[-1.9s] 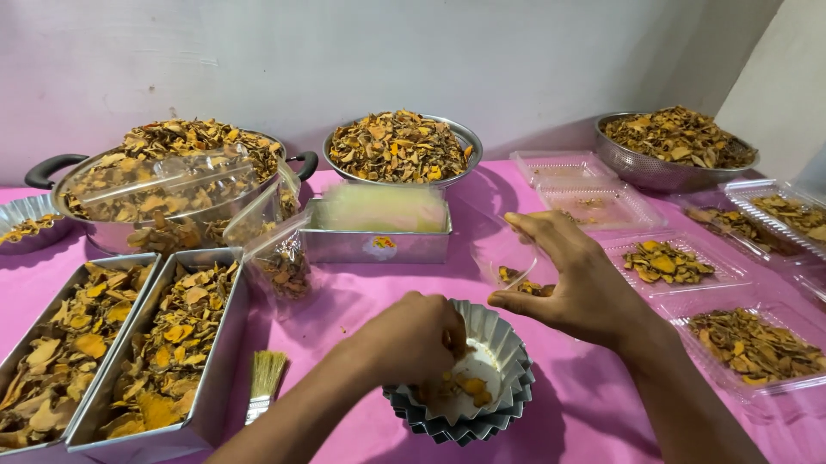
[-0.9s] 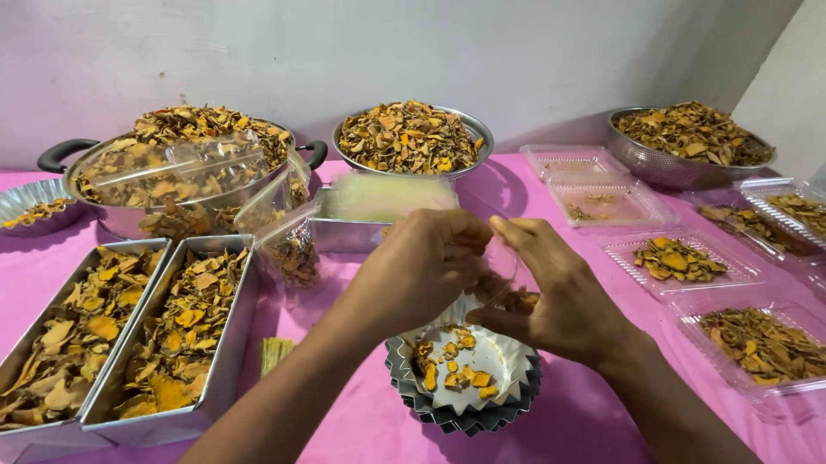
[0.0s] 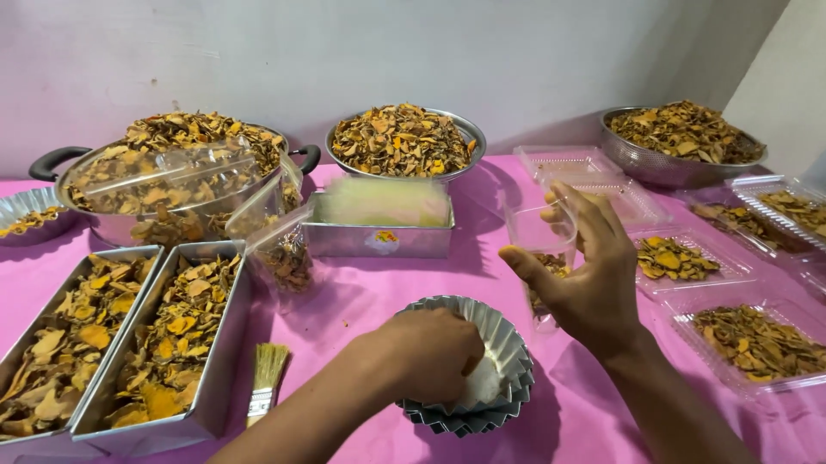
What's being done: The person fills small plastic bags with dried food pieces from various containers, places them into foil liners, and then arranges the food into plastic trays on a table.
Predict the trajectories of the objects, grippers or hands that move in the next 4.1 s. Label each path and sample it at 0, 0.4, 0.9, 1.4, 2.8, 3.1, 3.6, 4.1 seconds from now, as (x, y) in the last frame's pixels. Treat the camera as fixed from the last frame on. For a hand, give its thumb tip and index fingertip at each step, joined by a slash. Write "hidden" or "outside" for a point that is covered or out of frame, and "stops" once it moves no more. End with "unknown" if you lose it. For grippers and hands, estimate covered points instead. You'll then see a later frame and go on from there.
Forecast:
small clear zip bag of dried slices: (543, 258) (539, 259) (535, 257) (511, 257) (526, 253) (522, 253) (519, 255) (518, 259)
left hand: (442, 384)/(453, 381) (447, 379)/(442, 379) (432, 402)/(423, 388) (432, 251)/(444, 269) (408, 338)/(402, 331) (444, 394)/(440, 370) (441, 395)/(449, 381) (436, 270)/(448, 283)
right hand: (505, 254)/(557, 182) (500, 257)/(549, 185) (493, 265)/(534, 192) (478, 297)/(507, 208) (489, 275)/(530, 195) (489, 274)/(527, 196) (487, 278)/(524, 197) (486, 288)/(515, 202)

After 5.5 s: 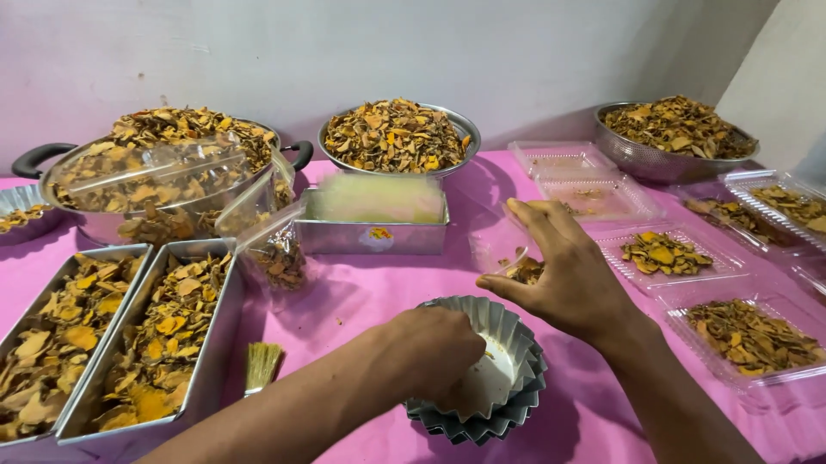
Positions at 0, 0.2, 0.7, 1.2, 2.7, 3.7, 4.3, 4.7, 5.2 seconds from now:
small clear zip bag of dried slices: (511, 258) (512, 254) (510, 258) (526, 245) (522, 247) (517, 255) (516, 253) (517, 251) (539, 231)
left hand: (437, 401)/(444, 378) (431, 348)/(447, 342) (468, 215)/(475, 219) (432, 390)/(443, 374) (421, 357)/(422, 362) (429, 403)/(425, 354) (425, 320)/(423, 331) (492, 211)/(477, 232) (508, 208)/(511, 218)
right hand: (482, 286)/(508, 199) (484, 286)/(510, 200) (478, 291)/(503, 205) (496, 261)/(535, 189) (494, 268)/(530, 194) (486, 278)/(520, 199) (486, 280)/(519, 198) (480, 281)/(521, 193) (525, 234)/(590, 155)

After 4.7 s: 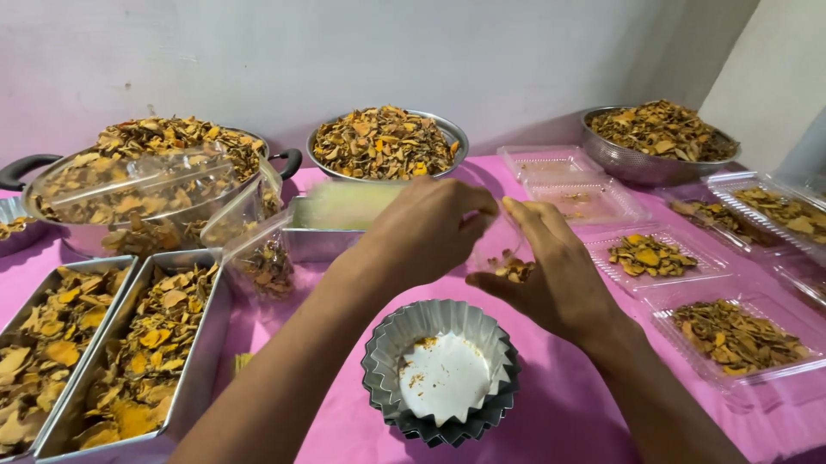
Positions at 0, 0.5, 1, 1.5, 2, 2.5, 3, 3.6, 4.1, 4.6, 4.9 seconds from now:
small clear zip bag of dried slices: (503, 255) (523, 235) (517, 268) (513, 279) (506, 264) (420, 124) (241, 87) (242, 177) (235, 183) (225, 190) (225, 190)
stack of fluted metal tins: (440, 371) (440, 371) (440, 371) (440, 371) (440, 371) (440, 371) (440, 371) (440, 371) (440, 371) (438, 354) (439, 353)
left hand: (477, 216)/(462, 237) (492, 213)/(495, 223) (496, 231)/(498, 227) (512, 246)/(516, 236) (479, 225)/(474, 234) (333, 103)/(368, 75) (175, 56)/(185, 56) (223, 135)/(219, 129) (295, 157)/(267, 147) (429, 417)/(425, 392) (408, 390)/(418, 389)
right hand: (467, 285)/(507, 198) (510, 239)/(572, 160) (535, 225)/(537, 223) (510, 245)/(516, 245) (535, 231)/(522, 228) (589, 199)/(592, 149) (537, 215)/(536, 192) (523, 220)/(526, 202) (468, 299)/(478, 295) (462, 317)/(474, 321) (462, 319)/(481, 318)

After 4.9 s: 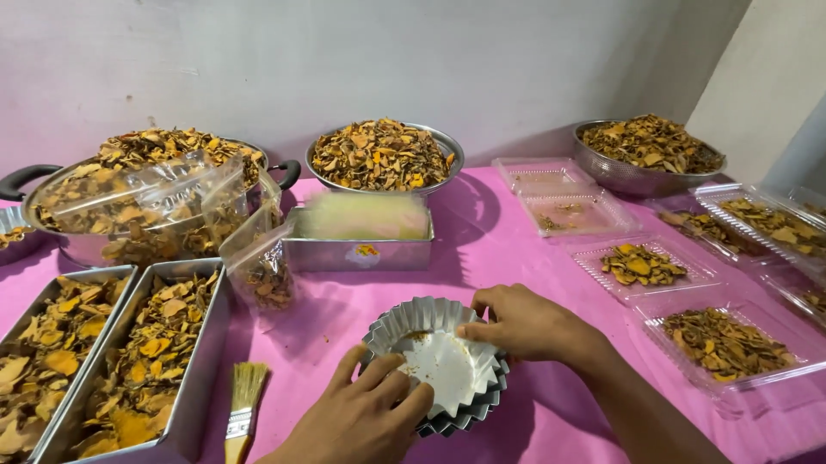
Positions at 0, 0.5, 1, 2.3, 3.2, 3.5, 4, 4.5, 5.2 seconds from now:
stack of fluted metal tins: (435, 363) (471, 362) (500, 232) stops
open clear clamshell tray of dried slices: (680, 302) (680, 302) (680, 302) (463, 380) stops
left hand: (404, 401)/(415, 400) (432, 394)/(441, 377) (472, 270)/(484, 239) unknown
right hand: (458, 330)/(477, 329) (511, 338)/(522, 345) (669, 326)/(663, 318) (625, 450)/(602, 436) (549, 242)/(568, 262) (565, 244)/(567, 236) (539, 266)/(552, 239) (545, 267)/(555, 241) (491, 265)/(482, 263)

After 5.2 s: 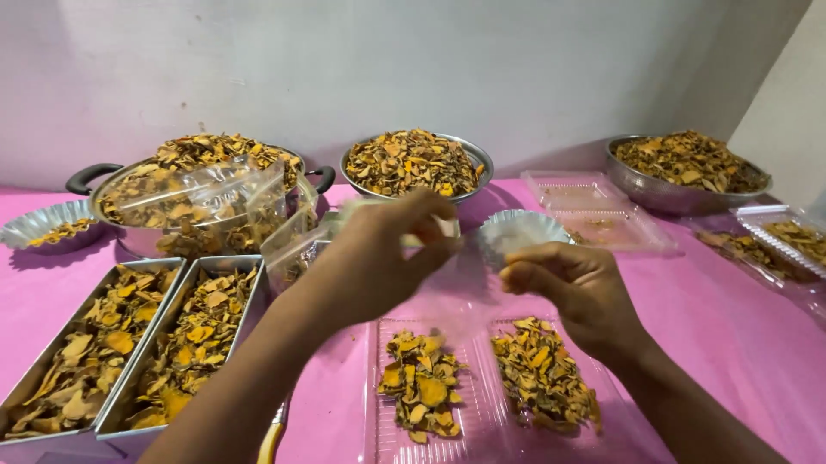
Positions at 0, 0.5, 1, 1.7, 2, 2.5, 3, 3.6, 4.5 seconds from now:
small clear zip bag: (462, 281) (482, 276) (483, 301) (499, 326) (489, 318) (502, 333) (503, 346) (469, 261) (495, 263)
left hand: (456, 255)/(458, 248) (449, 280)/(444, 302) (507, 328)/(464, 337) (474, 336)/(450, 337) (474, 315)/(464, 302) (486, 333)/(471, 333) (473, 334)/(518, 327) (464, 288)/(464, 276) (471, 298)/(456, 261)
right hand: (515, 275)/(506, 273) (535, 284)/(578, 233) (494, 340)/(494, 366) (469, 384)/(493, 269) (469, 363)/(497, 271) (468, 379)/(503, 266) (471, 350)/(497, 283) (539, 263)/(536, 258) (560, 256)/(566, 276)

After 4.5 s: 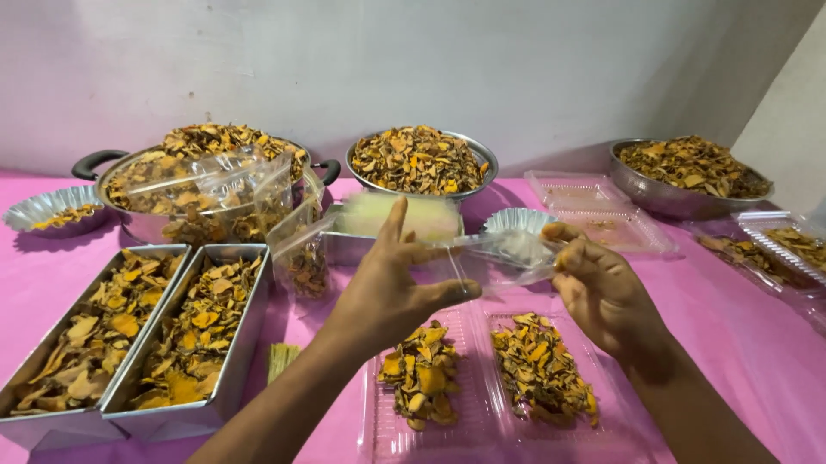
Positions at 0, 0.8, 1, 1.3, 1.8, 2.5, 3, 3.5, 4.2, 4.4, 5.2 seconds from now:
small clear zip bag: (501, 259) (486, 306) (493, 275) (486, 280) (485, 273) (479, 312) (499, 332) (479, 336) (502, 312) (496, 316) (493, 324)
left hand: (477, 292)/(461, 256) (497, 325)/(504, 328) (481, 309)/(484, 263) (481, 306)/(483, 256) (472, 314)/(477, 268) (444, 309)/(452, 312) (420, 391)/(414, 377) (457, 340)/(447, 354) (396, 363)/(392, 368) (403, 349)/(399, 356) (413, 347)/(416, 344)
right hand: (565, 255)/(570, 274) (476, 334)/(489, 272) (540, 276)/(548, 244) (538, 270)/(533, 275) (526, 289)/(542, 251) (470, 356)/(473, 277) (489, 381)/(467, 297) (471, 391)/(457, 302) (476, 358)/(480, 257) (472, 361)/(474, 268) (466, 368)/(470, 274)

